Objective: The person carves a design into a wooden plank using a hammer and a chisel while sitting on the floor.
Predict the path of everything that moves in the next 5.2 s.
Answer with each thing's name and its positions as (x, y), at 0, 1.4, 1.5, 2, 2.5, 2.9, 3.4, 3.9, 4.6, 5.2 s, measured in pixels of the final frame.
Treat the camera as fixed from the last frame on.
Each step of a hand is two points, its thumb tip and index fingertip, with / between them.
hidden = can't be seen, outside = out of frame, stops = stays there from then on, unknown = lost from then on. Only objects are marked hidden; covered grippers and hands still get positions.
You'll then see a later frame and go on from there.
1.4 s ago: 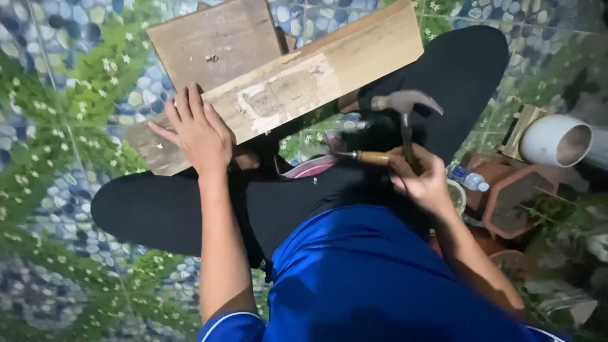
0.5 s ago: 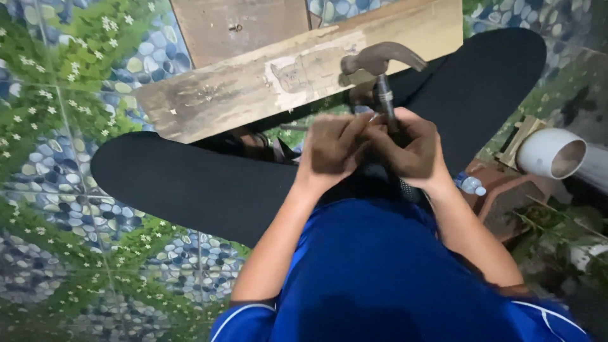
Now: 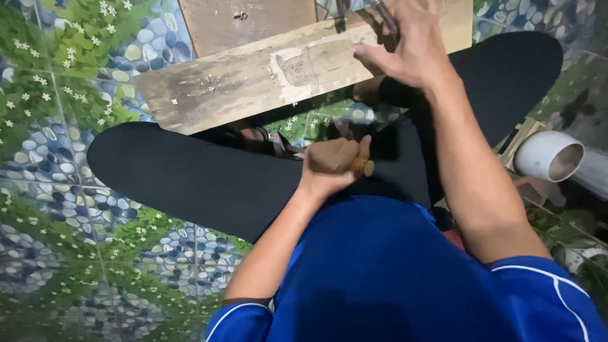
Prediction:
claw hammer: (385, 17) (467, 95) (465, 94) (461, 67) (451, 66) (455, 59) (450, 58) (451, 54) (487, 59) (506, 82)
wooden-handled chisel: (348, 163) (356, 105) (355, 103) (356, 88) (357, 99) (353, 89) (351, 87) (351, 87) (345, 79) (399, 145)
long wooden plank with pig drawing: (309, 65) (297, 68) stops
left hand: (368, 138)/(348, 165) (406, 87)/(379, 106) (406, 86)/(376, 109) (407, 89)/(389, 88) (404, 76)/(384, 100) (395, 58)/(380, 85) (388, 51)/(374, 84) (384, 53)/(376, 83) (380, 42)/(366, 76) (411, 147)/(427, 129)
right hand: (357, 49)/(375, 9) (400, 143)/(438, 147) (398, 134)/(435, 144) (388, 104)/(426, 124) (397, 103)/(429, 127) (396, 96)/(420, 120) (394, 93)/(426, 117) (394, 92)/(428, 111) (459, 89)/(448, 95) (486, 112)/(472, 136)

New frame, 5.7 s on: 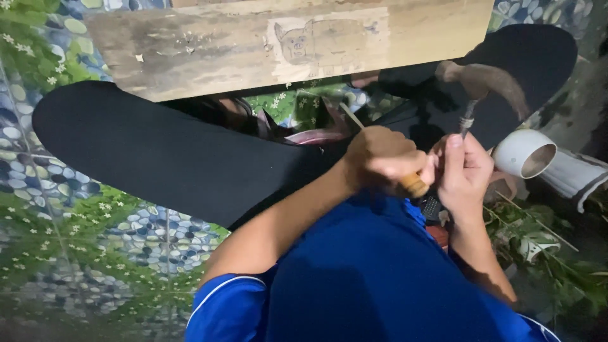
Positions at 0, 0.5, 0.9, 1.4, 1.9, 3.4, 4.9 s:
claw hammer: (472, 109) (472, 107) (469, 105) (468, 103) (469, 102) (459, 139) (491, 116)
wooden-handled chisel: (384, 152) (366, 112) (363, 102) (365, 97) (365, 96) (356, 88) (360, 89)
left hand: (432, 180)/(416, 173) (409, 112)/(395, 125) (408, 102)/(394, 116) (405, 105)/(405, 116) (408, 105)/(403, 113) (406, 90)/(386, 105) (397, 87)/(383, 105)
right hand: (458, 132)/(436, 157) (460, 132)/(439, 155) (459, 131)/(439, 155) (453, 132)/(440, 154) (454, 132)/(440, 154) (451, 167)/(456, 196) (475, 144)/(452, 159)

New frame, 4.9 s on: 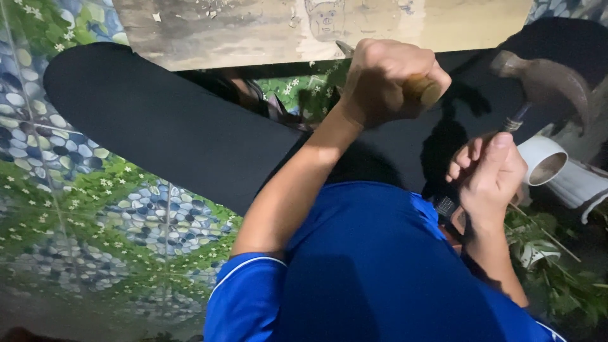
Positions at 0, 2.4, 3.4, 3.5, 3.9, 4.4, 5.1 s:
claw hammer: (523, 112) (473, 136) (463, 145) stops
wooden-handled chisel: (391, 72) (377, 72) (160, 143) (167, 148) (158, 145) (157, 156) (155, 154)
left hand: (432, 73)/(415, 91) (421, 70)/(397, 88) (85, 145)/(112, 167) (86, 148)/(112, 170) (82, 145)/(110, 168) (70, 147)/(104, 165) (62, 140)/(102, 163)
right hand: (503, 140)/(474, 156) (465, 161)/(460, 183) (461, 157)/(449, 180) (461, 156)/(450, 178) (466, 153)/(453, 177) (468, 154)/(454, 176) (462, 158)/(450, 177)

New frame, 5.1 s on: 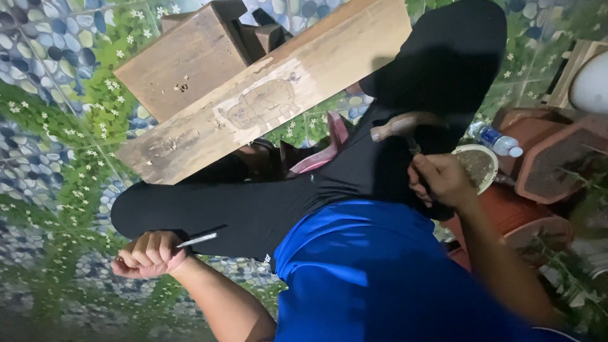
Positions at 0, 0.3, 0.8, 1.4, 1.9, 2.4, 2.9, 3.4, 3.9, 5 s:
wooden-handled chisel: (169, 248) (169, 249) (169, 250) (169, 249) (167, 250) (162, 254) (165, 255) (210, 206) (237, 200) (256, 199)
left hand: (113, 264)/(140, 266) (113, 265)/(140, 268) (109, 267)/(139, 267) (108, 266)/(139, 267) (107, 270)/(138, 269) (107, 275)/(138, 272) (110, 273)/(141, 273) (180, 188)/(199, 212) (206, 182)/(219, 207) (263, 173)/(272, 198)
right hand: (415, 162)/(413, 183) (414, 163)/(413, 184) (415, 163)/(412, 185) (416, 161)/(413, 184) (416, 159)/(413, 182) (420, 149)/(419, 180) (417, 152)/(416, 179) (414, 150)/(407, 177) stops

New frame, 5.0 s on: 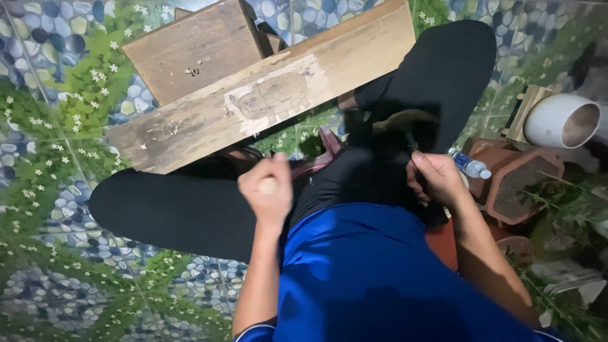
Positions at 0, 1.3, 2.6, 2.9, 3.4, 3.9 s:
claw hammer: (411, 143) (409, 137) (333, 94) (340, 95) (394, 118) (384, 124)
wooden-handled chisel: (269, 182) (298, 128) (283, 124) (284, 123) (283, 116) (292, 114)
left hand: (278, 157)/(285, 182) (332, 142)/(319, 138) (336, 125)/(316, 126) (335, 129)/(313, 126) (317, 104)/(304, 122) (337, 118)/(317, 115)
right hand: (414, 152)/(407, 179) (411, 148)/(403, 175) (312, 131)/(318, 118) (330, 124)/(326, 119) (391, 144)/(371, 147) (384, 150)/(364, 153)

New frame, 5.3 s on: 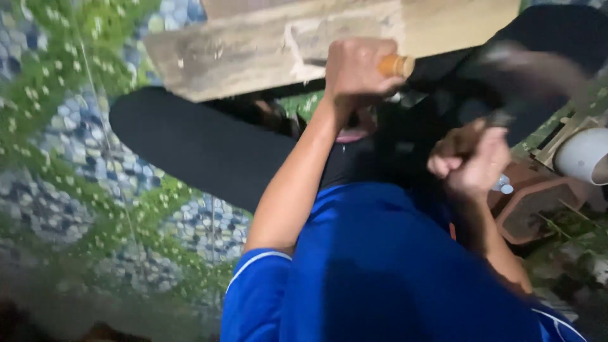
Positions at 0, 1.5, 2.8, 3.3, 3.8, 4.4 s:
claw hammer: (508, 103) (468, 100) (452, 92) (461, 95) (467, 95) (470, 102)
left hand: (402, 74)/(379, 77) (394, 61)/(373, 71) (409, 73)/(389, 74) (398, 64)/(380, 71) (401, 66)/(382, 70) (404, 62)/(385, 67)
right hand: (486, 125)/(462, 151) (456, 118)/(438, 148) (446, 113)/(427, 143) (457, 119)/(435, 144) (462, 121)/(439, 147) (464, 126)/(441, 152)

